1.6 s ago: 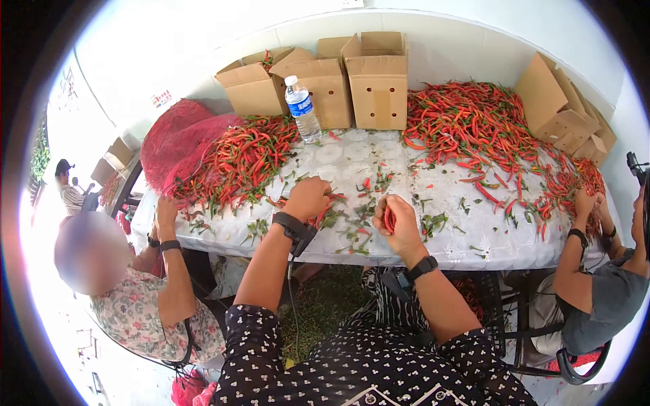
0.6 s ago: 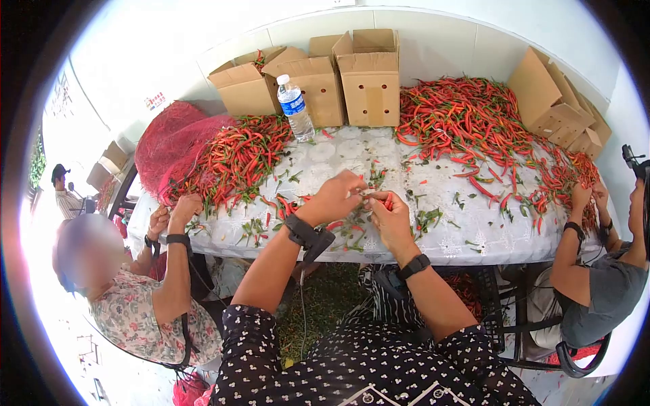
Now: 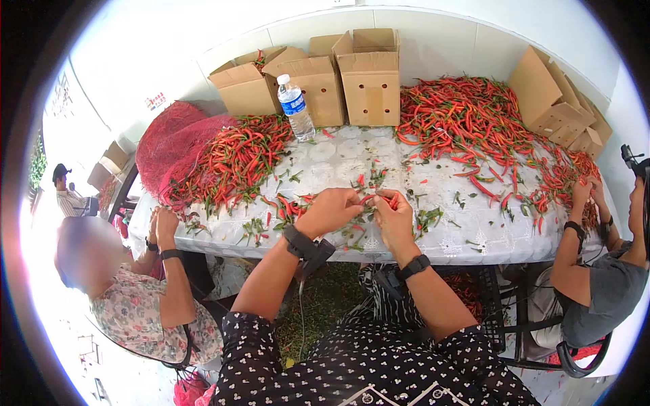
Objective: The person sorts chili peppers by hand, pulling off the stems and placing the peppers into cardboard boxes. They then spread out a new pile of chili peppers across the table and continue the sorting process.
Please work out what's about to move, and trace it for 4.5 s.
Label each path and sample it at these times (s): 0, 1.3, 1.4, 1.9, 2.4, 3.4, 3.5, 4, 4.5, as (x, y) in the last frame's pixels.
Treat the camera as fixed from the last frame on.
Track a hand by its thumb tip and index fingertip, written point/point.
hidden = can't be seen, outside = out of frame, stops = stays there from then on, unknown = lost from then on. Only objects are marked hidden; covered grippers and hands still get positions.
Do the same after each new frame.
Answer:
handful of red chili peppers: (390, 203) (392, 203) (389, 203) (380, 207) (390, 210) (376, 212) stops
left hand: (360, 208)/(353, 206) (362, 187)/(361, 191) (364, 185)/(363, 192) (348, 180)/(339, 179) (330, 223)/(325, 220) (320, 210)/(321, 227) (328, 233)/(321, 242) (291, 216)/(284, 215) (346, 229)/(342, 227)
right hand: (376, 197)/(376, 193) (388, 193)/(386, 197) (377, 197)/(374, 198) (378, 198)/(378, 207) (389, 191)/(383, 195) (360, 213)/(355, 216) (368, 206)/(363, 210) (364, 205)/(365, 210) (359, 213)/(356, 210)

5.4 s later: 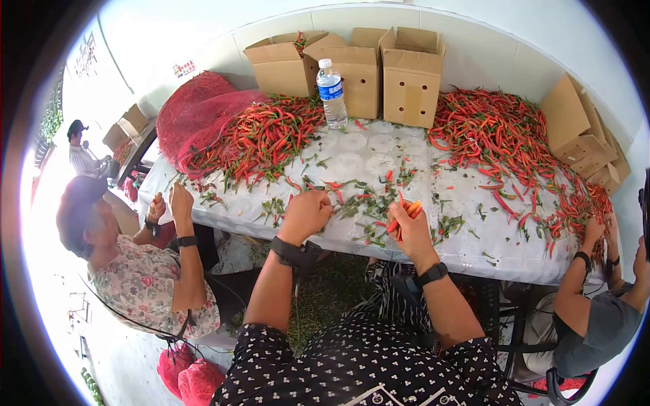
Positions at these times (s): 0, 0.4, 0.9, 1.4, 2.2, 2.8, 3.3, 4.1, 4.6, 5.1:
left hand: (329, 208)/(324, 202) (334, 210)/(339, 205) (375, 196)/(368, 199) (364, 200)/(364, 219) (359, 189)/(354, 190) (373, 198)/(368, 213) (344, 186)/(342, 184) (366, 192)/(358, 194) (333, 190)/(334, 184) (379, 218)/(378, 218)
right hand: (394, 203)/(394, 216) (391, 206)/(393, 216) (381, 214)/(378, 211) (380, 220)/(379, 218) (383, 214)/(382, 210) (378, 219)/(378, 218) (387, 212)/(390, 213) (386, 211)/(386, 215) (388, 212)/(388, 208) (390, 207)/(390, 206)

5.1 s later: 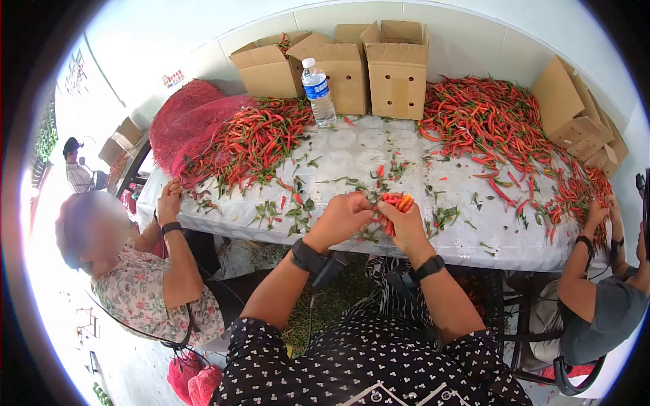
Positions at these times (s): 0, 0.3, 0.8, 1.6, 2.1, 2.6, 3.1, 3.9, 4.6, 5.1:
handful of red chili peppers: (396, 206) (401, 205) (399, 205) (392, 208) (389, 182) (331, 12) hidden hidden hidden hidden
green stems and chili scraps: (368, 189) (368, 189) (368, 189) (368, 189) (368, 189) (368, 189) (368, 189) (368, 189) (316, 200) (358, 230)
withered reddish chili pepper: (289, 188) (289, 188) (289, 188) (289, 188) (289, 188) (289, 188) (286, 177) (323, 216) hidden hidden
left hand: (370, 214)/(369, 214) (380, 227)/(379, 228) (301, 196)/(293, 194) (372, 195)/(372, 199) (335, 211)/(328, 214) (335, 212)/(328, 210) (333, 214)/(326, 210) (327, 219)/(326, 218) (297, 206)/(300, 206) (308, 210)/(311, 213)
right hand: (381, 202)/(380, 201) (392, 196)/(390, 201) (387, 199)/(388, 203) (378, 206)/(376, 207) (378, 179)/(375, 179) (319, 7)/(324, 12) (303, 182)/(298, 184) (335, 229)/(337, 228) (334, 203)/(332, 203) (498, 310)/(494, 314)

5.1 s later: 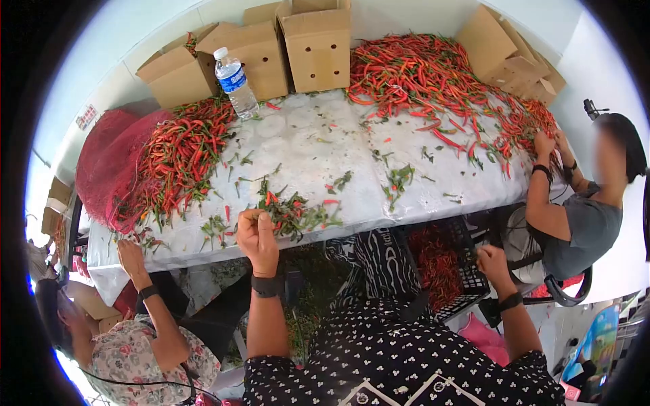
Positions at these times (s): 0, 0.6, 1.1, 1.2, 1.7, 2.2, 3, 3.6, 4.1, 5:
heap of red and yellow chili peppers: hidden hidden (390, 84) (390, 84) (384, 85) (338, 129) (291, 145) (295, 157) (285, 156) (285, 156)
left hand: (258, 214)/(262, 216) (313, 217)/(305, 199) (295, 206)/(284, 197) (294, 208)/(283, 196) (293, 208)/(283, 199) (292, 205)/(283, 202) (291, 205)/(280, 207) (318, 228)/(306, 206) (266, 245)/(264, 238) (242, 187)/(241, 165)
right hand: (479, 252)/(476, 257) (383, 214)/(379, 192) (388, 84)/(390, 55) (381, 75)/(384, 47) (383, 84)/(383, 63) (333, 137)/(325, 111) (326, 183)/(317, 151) (346, 172)/(336, 146) (404, 164)/(403, 156) (362, 166)/(361, 161)

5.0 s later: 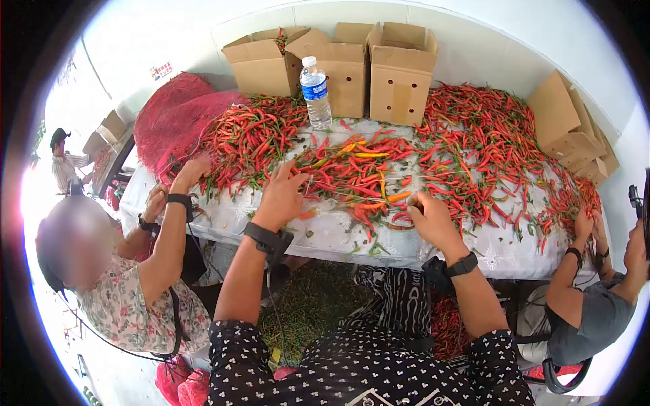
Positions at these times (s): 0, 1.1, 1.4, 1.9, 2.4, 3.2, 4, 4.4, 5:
heap of red and yellow chili peppers: (353, 175) (353, 175) (353, 175) (353, 175) (353, 175) (353, 175) (391, 169) stops
thin dry straw strand: (330, 189) (360, 220) (362, 239) (349, 268) (347, 267) hidden hidden hidden hidden
left hand: (299, 192)/(304, 173) (356, 232)/(359, 233) (359, 249)/(359, 251) (340, 250)/(345, 256) (343, 261)/(343, 267) (266, 269)/(263, 261) (352, 159)/(357, 157) (332, 164)/(340, 162) (333, 168)/(337, 164)
right hand: (412, 208)/(413, 203) (374, 230)/(368, 226) (369, 246)/(368, 240) (362, 268)/(358, 265) (353, 277)/(353, 273) (402, 201)/(394, 200) (399, 206)/(393, 206) (399, 207)/(397, 206) (393, 209)/(394, 206)

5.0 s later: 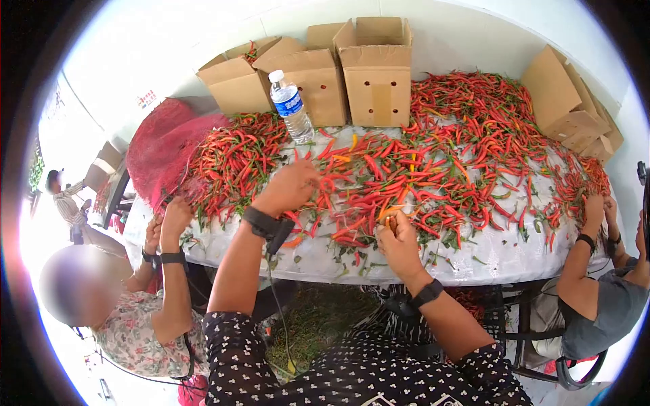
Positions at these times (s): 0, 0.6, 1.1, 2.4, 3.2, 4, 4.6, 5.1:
left hand: (313, 189)/(317, 184) (300, 208)/(303, 203) (318, 162)/(321, 161) (358, 171)/(358, 168) (384, 211)/(380, 217) (267, 190)/(270, 189) (359, 234)/(356, 231) (344, 215)/(342, 219)
right hand: (380, 227)/(380, 223) (379, 228)/(380, 225) (380, 226)/(380, 224) (394, 217)/(390, 211) (382, 221)/(382, 218) (398, 216)/(391, 220) (376, 227)/(375, 225) (387, 221)/(386, 225)

